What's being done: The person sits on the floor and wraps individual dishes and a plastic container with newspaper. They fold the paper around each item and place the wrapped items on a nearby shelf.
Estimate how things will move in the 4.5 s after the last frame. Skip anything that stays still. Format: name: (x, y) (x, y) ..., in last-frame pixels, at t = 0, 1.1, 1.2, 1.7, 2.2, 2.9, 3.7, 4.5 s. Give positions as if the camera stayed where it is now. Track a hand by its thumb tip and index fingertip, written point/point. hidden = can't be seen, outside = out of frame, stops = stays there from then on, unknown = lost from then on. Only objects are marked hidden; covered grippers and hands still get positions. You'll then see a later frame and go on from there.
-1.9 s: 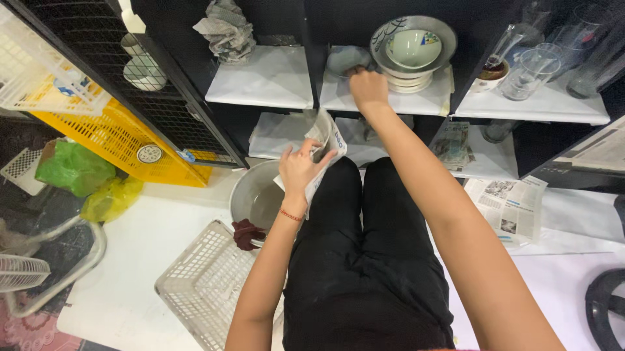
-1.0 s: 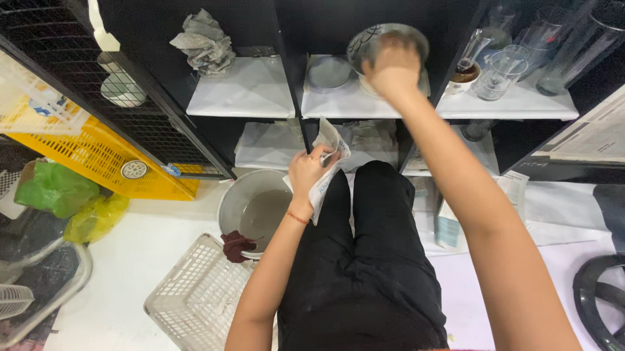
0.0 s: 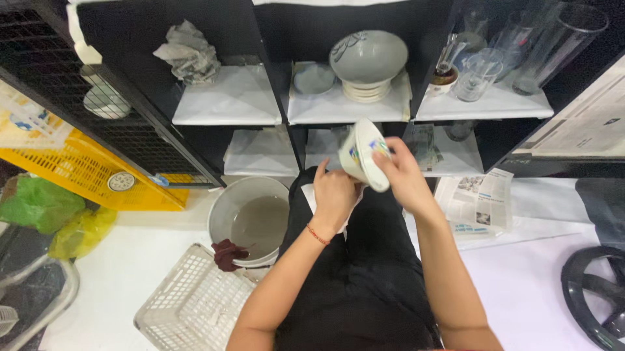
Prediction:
small white bowl with blue and yellow pattern: (365, 155) (363, 222) (364, 219) (373, 216) (368, 216) hidden hidden hidden
newspaper sheet with blue headline: (314, 198) (335, 220) (336, 218) (367, 216) (376, 221) (371, 222) (366, 207) (360, 214)
left hand: (365, 178)/(357, 178) (325, 199)/(329, 203) (327, 203)/(331, 204) (376, 236)/(368, 221) (363, 234)/(364, 222) (371, 261)/(375, 224) (363, 216)/(362, 213) (362, 223)/(339, 201)
right hand: (375, 155)/(374, 150) (380, 216)/(384, 211) (379, 215)/(384, 214) (378, 214)/(383, 218) (395, 205)/(397, 209) (376, 210)/(378, 203) (374, 223)/(375, 210) (372, 216)/(379, 209)

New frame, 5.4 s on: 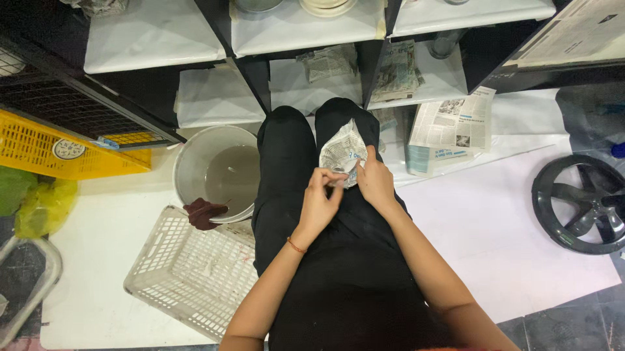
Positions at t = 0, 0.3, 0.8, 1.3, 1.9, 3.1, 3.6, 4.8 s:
newspaper sheet with blue headline: (344, 154) (349, 153) (346, 158) (345, 161) (330, 163) (115, 31) (97, 27) (109, 24)
left hand: (342, 183)/(334, 175) (343, 189)/(355, 167) (343, 186)/(355, 171) (339, 186)/(354, 172) (330, 183)/(337, 163) (141, 60)/(146, 59) (121, 45)/(119, 38) (378, 104)/(385, 82)
right hand: (358, 163)/(369, 149) (362, 161)/(372, 147) (343, 132)/(345, 139) (355, 147)/(348, 143) (334, 145)/(338, 131) (199, 120)/(192, 112) (212, 109)/(205, 104) (397, 87)/(413, 82)

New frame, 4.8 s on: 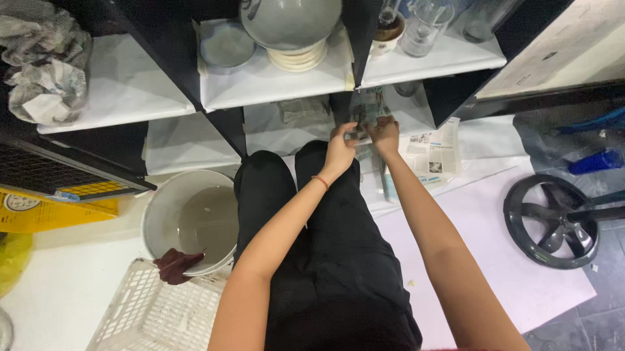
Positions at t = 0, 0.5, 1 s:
folded newspaper sheet with teal photos: (367, 112) (384, 131) (405, 203)
left hand: (349, 145)/(355, 124) (381, 158)/(365, 117) (405, 200)/(406, 193)
right hand: (366, 125)/(381, 120) (409, 139)/(416, 125) (408, 211)/(432, 184)

